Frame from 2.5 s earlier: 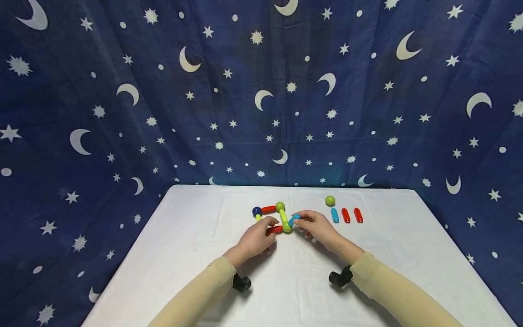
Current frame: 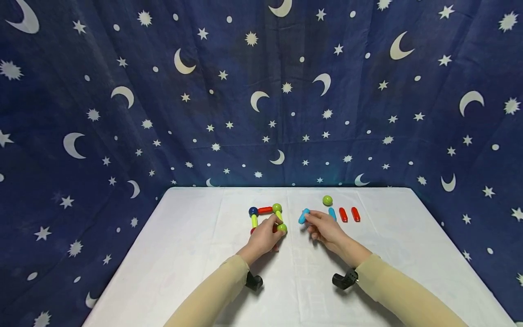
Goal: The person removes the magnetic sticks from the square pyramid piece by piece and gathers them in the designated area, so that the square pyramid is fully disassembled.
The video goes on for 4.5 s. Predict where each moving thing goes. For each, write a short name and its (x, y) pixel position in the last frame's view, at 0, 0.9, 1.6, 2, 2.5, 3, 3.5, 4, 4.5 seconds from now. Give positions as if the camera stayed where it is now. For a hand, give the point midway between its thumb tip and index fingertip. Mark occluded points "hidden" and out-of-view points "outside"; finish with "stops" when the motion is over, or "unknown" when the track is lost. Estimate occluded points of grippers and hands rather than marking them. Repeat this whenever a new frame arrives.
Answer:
light blue magnetic stick: (304, 216) (368, 213) stops
right hand: (307, 215) (373, 211) (373, 212) (376, 201) (310, 215) (284, 230) (284, 230) (284, 230) (288, 227)

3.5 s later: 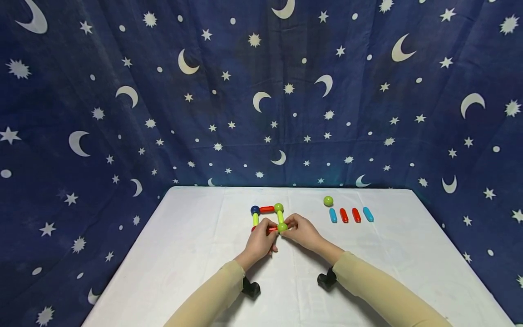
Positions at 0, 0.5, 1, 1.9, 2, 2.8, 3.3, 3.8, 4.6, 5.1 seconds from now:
magnetic stick and ball structure: (269, 219) (269, 219) (269, 219) (270, 221) (270, 222) (280, 245) (281, 251) stops
green magnetic ball: (283, 228) (283, 228) (286, 226) (291, 223) (291, 222) (289, 224) (289, 225) (289, 223) (289, 223) (316, 197)
yellow-green magnetic stick: (280, 217) (280, 217) (283, 216) (285, 214) (285, 214) (277, 228) (281, 227) (281, 225) (279, 229) (277, 230)
green magnetic ball: (279, 208) (278, 208) (280, 206) (279, 206) (278, 206) (264, 232) hidden hidden hidden hidden
red magnetic stick: (267, 209) (267, 209) (268, 208) (268, 209) (268, 211) (265, 241) (267, 247) stops
left hand: (279, 231) (280, 231) (279, 235) (265, 236) (266, 239) (298, 265) (283, 227) (284, 227) (283, 231) (278, 232)
right hand: (284, 229) (285, 230) (288, 227) (292, 225) (293, 225) (289, 224) (290, 226) (290, 224) (290, 225) (318, 198)

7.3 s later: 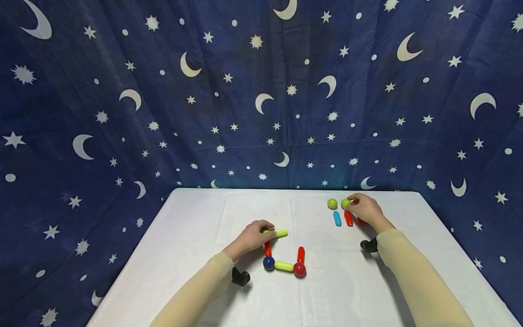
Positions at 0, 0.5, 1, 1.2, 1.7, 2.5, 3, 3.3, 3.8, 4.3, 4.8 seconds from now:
yellow-green magnetic stick: (279, 233) (279, 234) (283, 234) (289, 233) (295, 232) (295, 233) (294, 232) (296, 233) (337, 207) (386, 212) (384, 216)
green magnetic ball: (267, 233) (267, 236) (269, 234) (276, 231) (283, 228) stops
red magnetic stick: (268, 248) (268, 248) (270, 247) (274, 244) (278, 241) stops
left hand: (277, 232) (266, 236) (272, 235) (279, 232) (288, 229) stops
right hand: (350, 204) (350, 204) (350, 190) (330, 198) (297, 234) (296, 235) (297, 234) (299, 234) (340, 207) (392, 211) (392, 216)

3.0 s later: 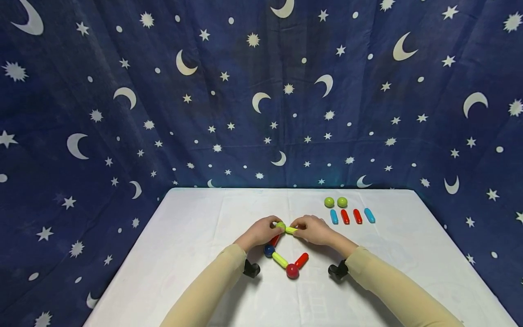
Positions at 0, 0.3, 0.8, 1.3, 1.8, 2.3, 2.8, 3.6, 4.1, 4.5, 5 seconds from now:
magnetic stick and ball structure: (284, 254) (283, 256) (283, 257) (283, 257) (283, 257) (283, 257) (283, 257) (283, 257) (272, 254) stops
yellow-green magnetic stick: (292, 231) (294, 231) (334, 205) (381, 209) (380, 214) stops
green magnetic ball: (280, 227) (281, 227) (281, 227) (281, 227) (281, 227) (280, 226) (280, 226) (280, 228) (290, 232) stops
left hand: (285, 228) (285, 228) (285, 228) (285, 228) (285, 229) (285, 228) (284, 228) (278, 238) (283, 237) stops
right hand: (294, 233) (296, 232) (337, 205) (387, 208) (388, 214) (387, 215) (389, 214) (349, 196) (298, 228) (291, 233) (290, 233)

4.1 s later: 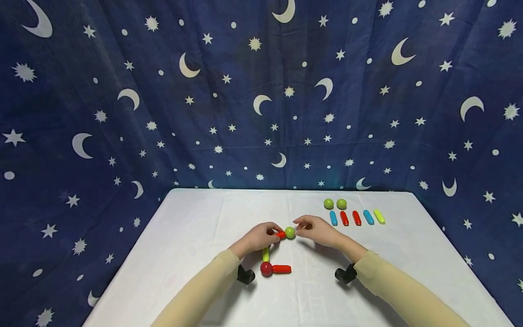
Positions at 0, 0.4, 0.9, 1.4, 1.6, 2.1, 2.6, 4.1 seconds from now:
green magnetic ball: (290, 233) (290, 232) (290, 232) (290, 232) (290, 232) (290, 233) (291, 233) (354, 197)
right hand: (297, 229) (291, 233) (290, 234) (290, 234) (291, 234) (291, 234) (292, 235) (358, 198)

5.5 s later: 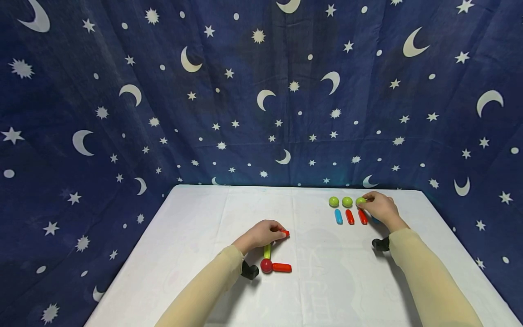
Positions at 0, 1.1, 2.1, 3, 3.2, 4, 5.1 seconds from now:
red magnetic stick: (284, 233) (284, 234) (282, 236) (287, 235) (288, 235) (324, 211) (397, 214)
left hand: (287, 237) (287, 238) (274, 237) (281, 233) stops
right hand: (366, 202) (366, 201) (295, 227) (288, 239) (288, 238) (325, 211) (404, 214)

